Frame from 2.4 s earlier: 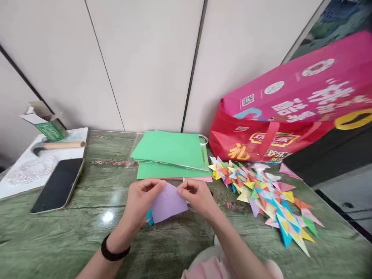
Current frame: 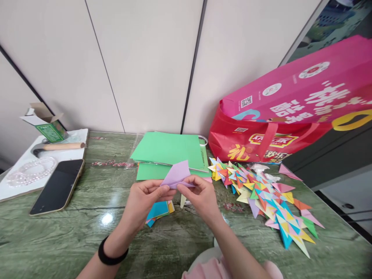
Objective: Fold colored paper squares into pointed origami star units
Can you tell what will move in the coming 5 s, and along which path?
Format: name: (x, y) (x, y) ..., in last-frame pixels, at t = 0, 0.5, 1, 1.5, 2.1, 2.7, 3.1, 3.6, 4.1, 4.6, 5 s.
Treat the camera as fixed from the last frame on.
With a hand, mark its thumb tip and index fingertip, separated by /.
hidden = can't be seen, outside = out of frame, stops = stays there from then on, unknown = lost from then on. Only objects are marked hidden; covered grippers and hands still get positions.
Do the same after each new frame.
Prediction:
left hand: (172, 187)/(171, 185) (172, 189)/(167, 173) (172, 190)/(171, 183) (173, 188)/(172, 182) (172, 188)/(171, 181) (173, 192)/(172, 187) (174, 191)/(173, 185) (176, 192)/(173, 185) (176, 192)/(172, 187) (171, 189)/(166, 182) (166, 186)/(163, 179)
right hand: (179, 186)/(182, 187) (180, 184)/(185, 188) (178, 185)/(183, 186) (178, 185)/(181, 190) (177, 185)/(185, 188) (177, 188)/(190, 174) (178, 186)/(189, 171) (177, 186)/(187, 172) (176, 192)/(178, 179) (184, 184)/(178, 176) (184, 184)/(183, 176)

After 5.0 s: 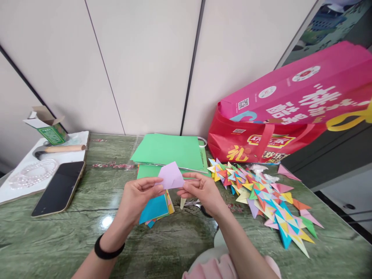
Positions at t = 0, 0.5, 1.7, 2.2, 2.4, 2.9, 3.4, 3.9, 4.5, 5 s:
purple origami paper: (171, 176) (178, 204) (175, 214) (173, 202) (172, 202) (171, 201) (174, 207) (177, 206) (176, 203) (177, 207)
left hand: (166, 186)/(163, 180) (173, 204)/(175, 184) (179, 201)/(177, 209) (173, 189)/(174, 191) (174, 190)/(174, 190) (171, 187)/(172, 188) (171, 189)/(170, 188) (170, 188)/(170, 188) (169, 187)/(168, 189) (169, 188)/(168, 191)
right hand: (184, 184)/(183, 177) (177, 194)/(176, 175) (173, 194)/(174, 199) (175, 189)/(175, 188) (176, 190)/(174, 190) (173, 190)/(171, 185) (171, 195)/(170, 193) (170, 197)/(172, 196) (173, 196)/(170, 194) (173, 197)/(172, 195)

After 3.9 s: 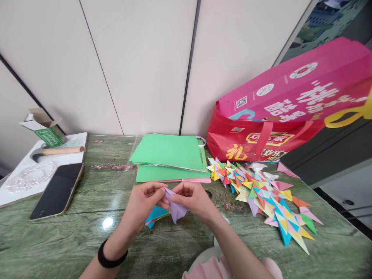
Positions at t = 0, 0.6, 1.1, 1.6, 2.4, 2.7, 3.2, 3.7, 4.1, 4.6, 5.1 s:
left hand: (169, 188)/(169, 188) (168, 187)/(167, 189) (168, 189)/(167, 191) (171, 192)/(168, 187) (172, 196)/(170, 192) (174, 198)/(172, 194) (175, 197)/(170, 194) (172, 190)/(168, 197) (171, 193)/(167, 188) (172, 193)/(169, 191) (171, 194)/(169, 192)
right hand: (169, 197)/(171, 197) (172, 196)/(170, 194) (172, 197)/(171, 196) (172, 198)/(171, 195) (173, 199)/(171, 197) (172, 202)/(171, 198) (172, 205)/(170, 199) (172, 206)/(170, 201) (172, 200)/(172, 200) stops

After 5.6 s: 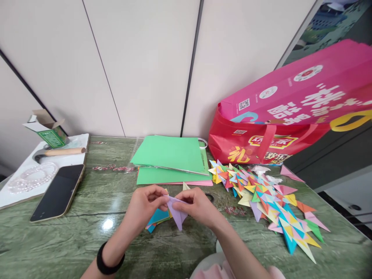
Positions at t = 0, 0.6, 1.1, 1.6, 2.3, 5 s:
purple origami paper: (177, 212) (178, 213) (176, 214) (178, 215) (177, 216) (179, 194)
right hand: (173, 206)/(173, 211) (173, 207)/(172, 211) (172, 205)/(171, 207) (172, 202)/(174, 210) (170, 209)/(173, 211) (176, 191)/(177, 193)

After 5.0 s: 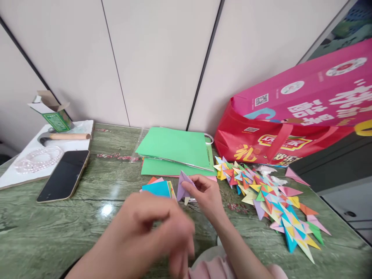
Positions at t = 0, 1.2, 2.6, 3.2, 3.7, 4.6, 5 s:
purple origami paper: (185, 186) (183, 169) (186, 178) (186, 181) (188, 181) (179, 191) (179, 191)
right hand: (183, 183)/(183, 185) (185, 183)/(186, 174) (185, 188)/(184, 187) (204, 169)/(200, 169) (193, 183)/(193, 182) (183, 186)/(183, 184) (183, 185)/(183, 184)

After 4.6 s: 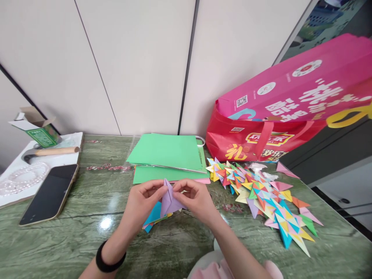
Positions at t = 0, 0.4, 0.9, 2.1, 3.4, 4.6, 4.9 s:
purple origami paper: (170, 199) (170, 198) (170, 197) (167, 196) (173, 188) (176, 191) (176, 190)
left hand: (169, 187)/(169, 184) (171, 189)/(169, 184) (173, 192)/(172, 185) (174, 202)/(174, 198) (178, 204)/(176, 187) (182, 202)/(178, 197) (181, 201)/(175, 190)
right hand: (173, 194)/(173, 191) (174, 192)/(174, 191) (175, 194)/(169, 188) (170, 200)/(176, 199) (176, 188)/(177, 190) (172, 193)/(181, 197) (173, 192)/(179, 197)

